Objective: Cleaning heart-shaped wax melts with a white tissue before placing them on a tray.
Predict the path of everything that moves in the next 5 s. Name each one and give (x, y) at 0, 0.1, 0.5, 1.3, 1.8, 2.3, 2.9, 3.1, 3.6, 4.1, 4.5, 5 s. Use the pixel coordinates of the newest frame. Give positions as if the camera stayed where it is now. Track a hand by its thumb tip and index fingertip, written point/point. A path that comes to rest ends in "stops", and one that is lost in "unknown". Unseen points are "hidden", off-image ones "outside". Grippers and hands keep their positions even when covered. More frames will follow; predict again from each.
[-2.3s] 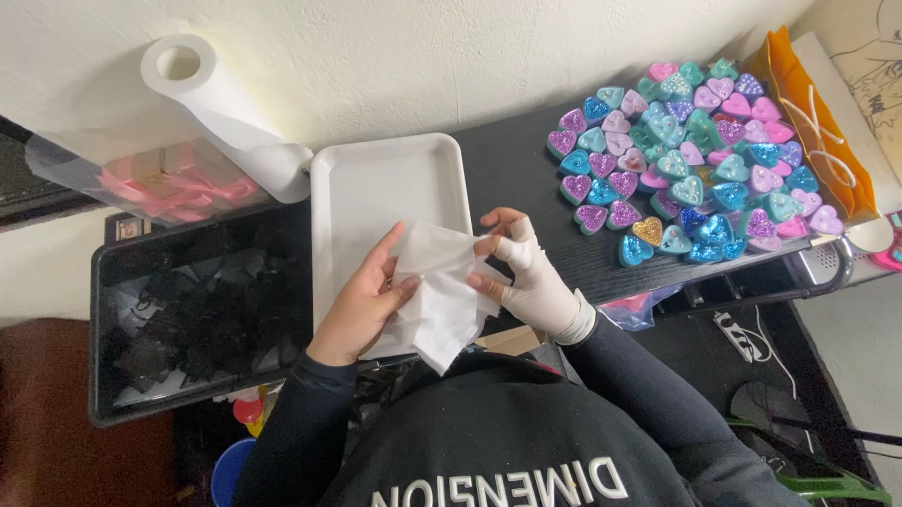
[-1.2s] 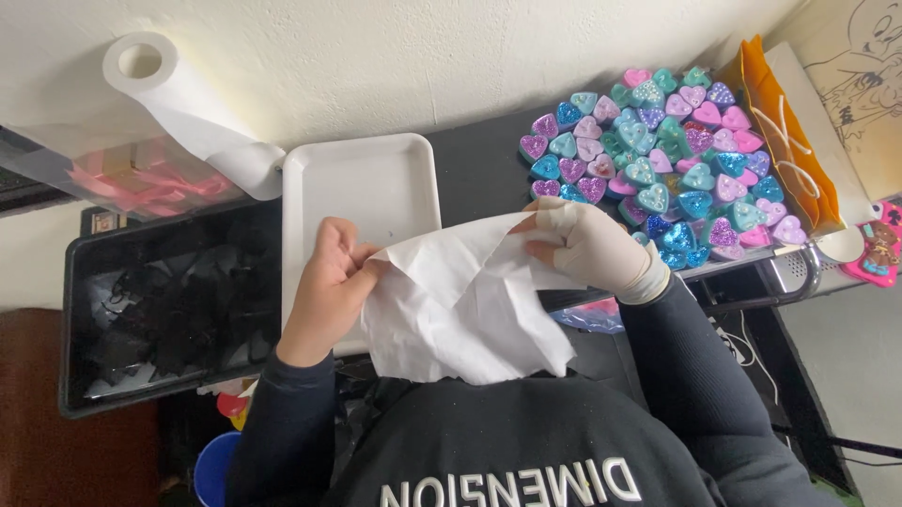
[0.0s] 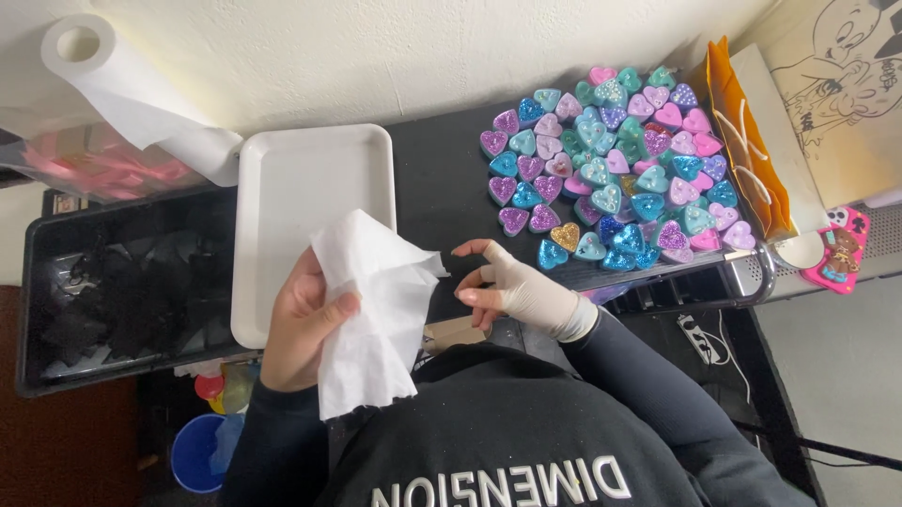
white tissue: (374, 307) (382, 307) (411, 290) (468, 272) (472, 304) (474, 313) (497, 256) (498, 289) (503, 328) (488, 316) (487, 297) (478, 316)
left hand: (356, 296)/(349, 231) (364, 303)/(362, 235) (370, 285)/(370, 232) (395, 295)/(380, 231) (385, 287)/(377, 250) (445, 265)/(436, 250) (414, 230)/(486, 251) (485, 308)/(482, 278) (470, 316)/(487, 321) (423, 276)/(456, 273) (479, 309)/(465, 260) (448, 304)/(461, 282)
right hand: (462, 294)/(458, 252) (454, 289)/(465, 274) (462, 284)/(447, 270) (544, 285)/(543, 250) (554, 291)/(551, 261) (539, 371)/(528, 285) (516, 270)/(503, 259) (524, 293)/(505, 278) (530, 256)/(517, 252) (568, 256)/(541, 272) (518, 281)/(527, 215) (514, 312)/(503, 314)

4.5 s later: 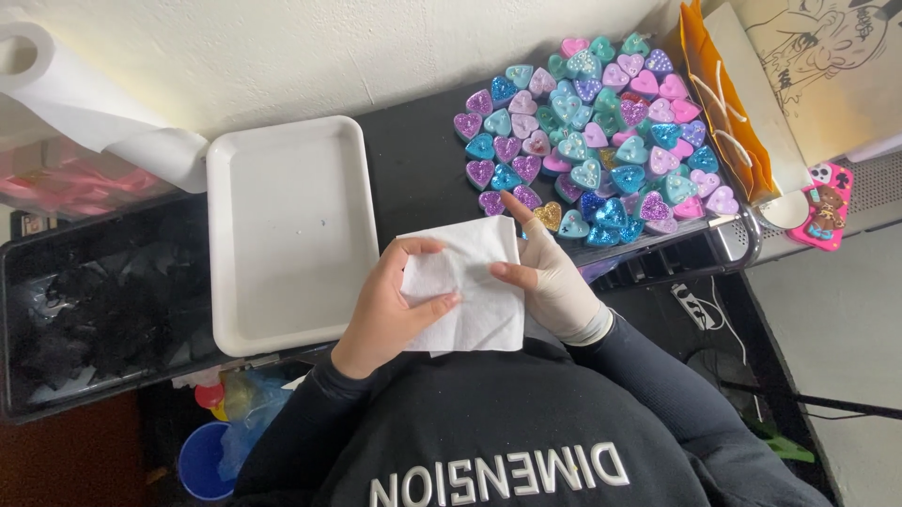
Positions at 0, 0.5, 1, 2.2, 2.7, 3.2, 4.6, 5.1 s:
white tissue: (465, 286) (458, 306) (507, 330) (610, 311) (577, 265) (471, 279) (392, 317) (407, 315)
blue heart wax melt: (535, 234) (535, 234) (535, 234) (545, 237) (518, 286) (443, 278) (358, 300) (373, 291)
left hand: (458, 299)/(440, 251) (427, 296)/(437, 273) (478, 316)/(482, 302) (550, 253)/(535, 227) (525, 304)/(524, 258) (450, 294)/(423, 238) (367, 324)/(351, 278) (391, 312)/(360, 277)
right hand: (494, 267)/(501, 199) (495, 298)/(484, 302) (524, 347)/(509, 265) (596, 322)/(637, 295) (573, 276)/(573, 249) (470, 298)/(457, 276) (407, 300)/(379, 289) (416, 289)/(392, 292)

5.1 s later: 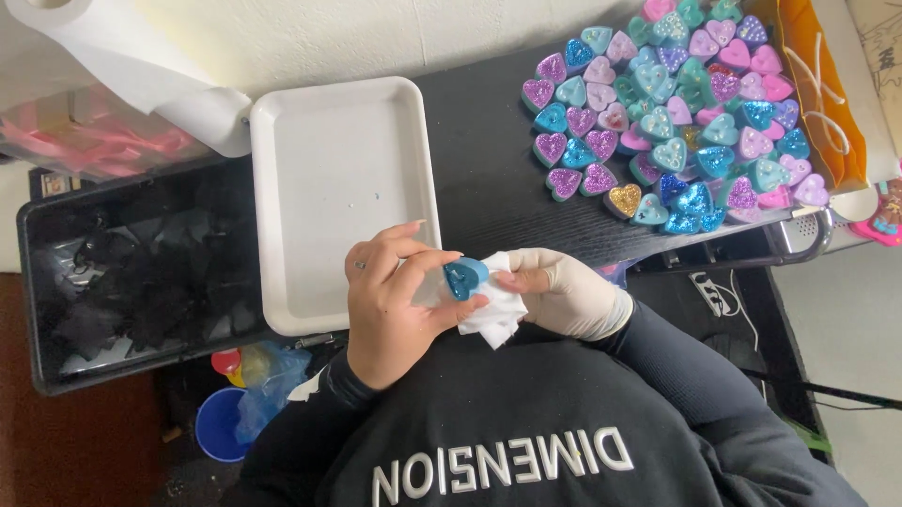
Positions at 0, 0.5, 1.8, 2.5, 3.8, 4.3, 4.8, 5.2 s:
white tissue: (495, 303) (454, 183) (379, 278) (400, 255) (546, 261) (560, 255) (547, 284) (609, 241)
blue heart wax melt: (465, 277) (305, 280) (302, 279) (304, 274) (522, 267) (492, 251) (506, 274) (519, 294)
white rectangular tray: (347, 204) (347, 204) (366, 212) (366, 209) (373, 208) stops
left hand: (486, 300)/(453, 261) (327, 289)/(287, 268) (318, 283)/(283, 263) (323, 280)/(288, 261) (546, 302)/(515, 252) (515, 269)/(474, 243) (516, 287)/(507, 249) (527, 315)/(530, 269)
right hand: (507, 275)/(476, 278) (447, 192)/(454, 173) (388, 297)/(353, 312) (409, 280)/(384, 282) (538, 281)/(534, 218) (576, 265)/(548, 221) (545, 308)/(537, 301) (602, 258)/(593, 236)

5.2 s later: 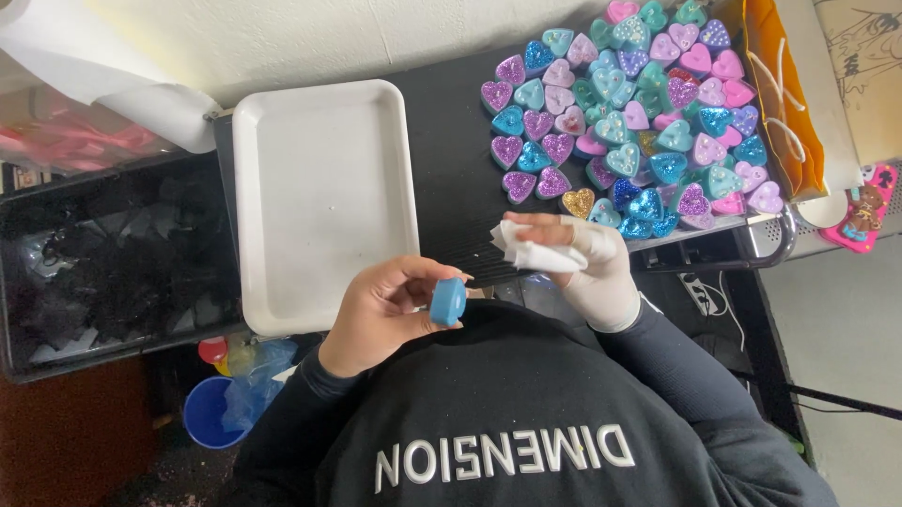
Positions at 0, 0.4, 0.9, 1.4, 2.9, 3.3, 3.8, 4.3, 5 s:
white tissue: (536, 251) (503, 285) (533, 245) (570, 280) (643, 247) (581, 241) (541, 284) (517, 254) (525, 235)
blue heart wax melt: (448, 300) (453, 290) (372, 223) (283, 135) (268, 128) stops
pale teal beaded heart wax melt: (612, 127) (612, 127) (612, 127) (612, 127) (612, 209) (564, 278) (515, 297) (509, 286) (517, 274)
left hand: (453, 322)/(455, 277) (466, 316)/(466, 268) (386, 243)/(372, 205) (289, 149)/(268, 120) (624, 239)/(628, 180) (584, 295)/(562, 256) (529, 314)/(496, 279) (490, 273)/(482, 233) (523, 291)/(481, 214)
right hand: (529, 267)/(520, 246) (493, 287)/(488, 266) (529, 254)/(526, 234) (572, 288)/(572, 266) (653, 254)/(641, 216) (601, 259)/(534, 225) (557, 282)/(517, 278) (538, 287)/(503, 227) (545, 266)/(521, 230)

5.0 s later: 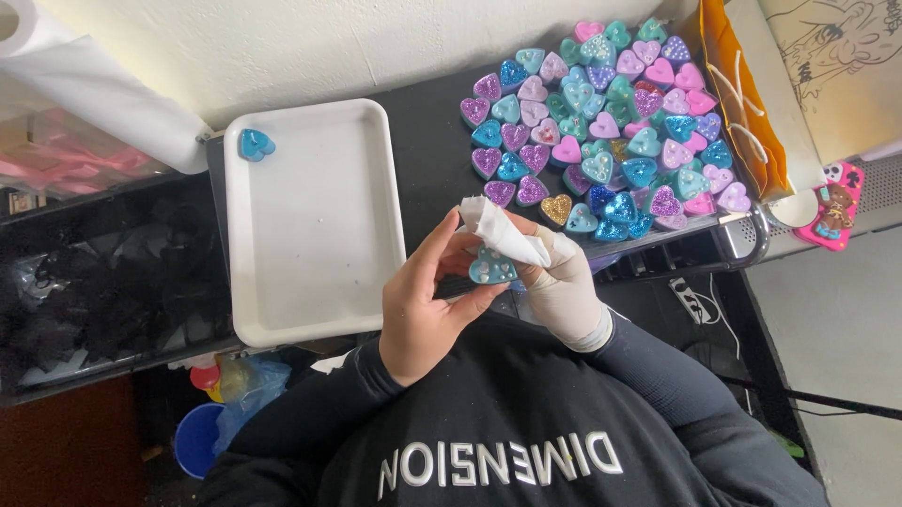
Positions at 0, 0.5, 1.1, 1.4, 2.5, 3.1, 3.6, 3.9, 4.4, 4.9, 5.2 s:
white tissue: (500, 232) (502, 262) (478, 285) (504, 283) (471, 254) (475, 286) (482, 291) (502, 301) (580, 306) (604, 301) (581, 281)
pale teal beaded heart wax melt: (492, 268) (461, 255) (447, 262) (455, 271) (470, 296) (319, 168) (283, 128) (278, 135) stops
blue glitter heart wax melt: (620, 208) (620, 208) (620, 208) (620, 208) (620, 208) (620, 208) (620, 208) (620, 208) (620, 208) (626, 196) (579, 266)
left hand: (499, 285)/(453, 210) (480, 277)/(446, 205) (486, 295)/(447, 246) (479, 312)/(449, 250) (470, 313)/(472, 278) (297, 161)/(322, 156) (276, 140)/(296, 138) (355, 142)/(390, 139) (622, 230)/(644, 190) (630, 219)/(641, 181) (593, 293)/(589, 245)
right hand: (520, 261)/(496, 228) (516, 286)/(493, 250) (482, 297)/(466, 274) (504, 288)/(490, 257) (490, 269)/(449, 261) (491, 283)/(468, 271) (499, 288)/(474, 278) (520, 300)/(498, 288) (596, 314)/(578, 292) (622, 304)/(593, 282) (605, 267)/(561, 246)

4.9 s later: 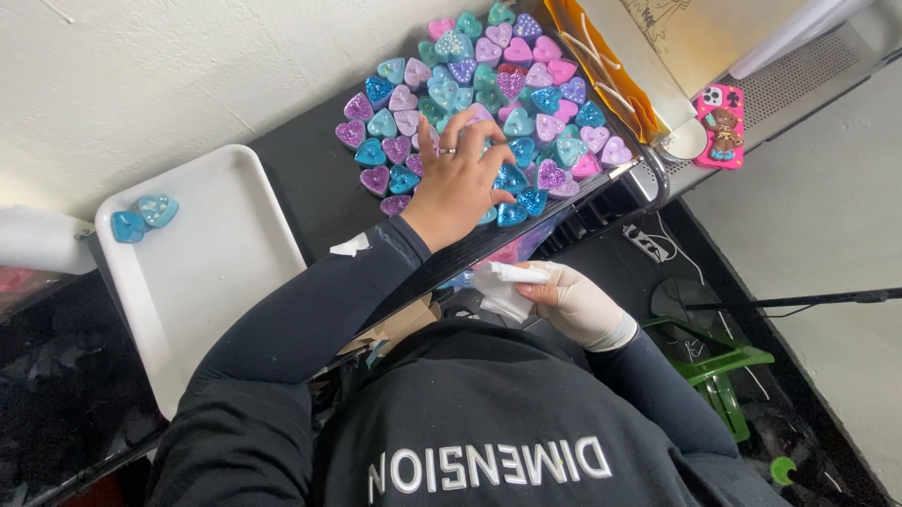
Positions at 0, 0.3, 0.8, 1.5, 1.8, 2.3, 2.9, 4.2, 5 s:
white tissue: (507, 286) (474, 276) (380, 263) (395, 230) (347, 288) (366, 290) (408, 272) (341, 325) (358, 317)
blue glitter heart wax melt: (509, 179) (474, 261) (356, 268) (357, 288) (358, 292) (359, 300) (343, 299) (332, 311) (314, 315)
left hand: (511, 201)/(507, 164) (481, 286)/(462, 242) (361, 288)/(320, 261) (337, 310)/(330, 265) (330, 299)/(306, 243) (342, 314)/(335, 260) (321, 328)/(320, 268) (342, 346)/(332, 290) (317, 330)/(296, 297)
right hand: (522, 285)/(495, 271) (489, 258)/(451, 246) (400, 255)/(370, 250) (412, 243)/(396, 229) (366, 305)/(329, 264) (369, 298)/(347, 268) (422, 282)/(407, 267) (352, 341)/(320, 334) (368, 299)/(342, 303)

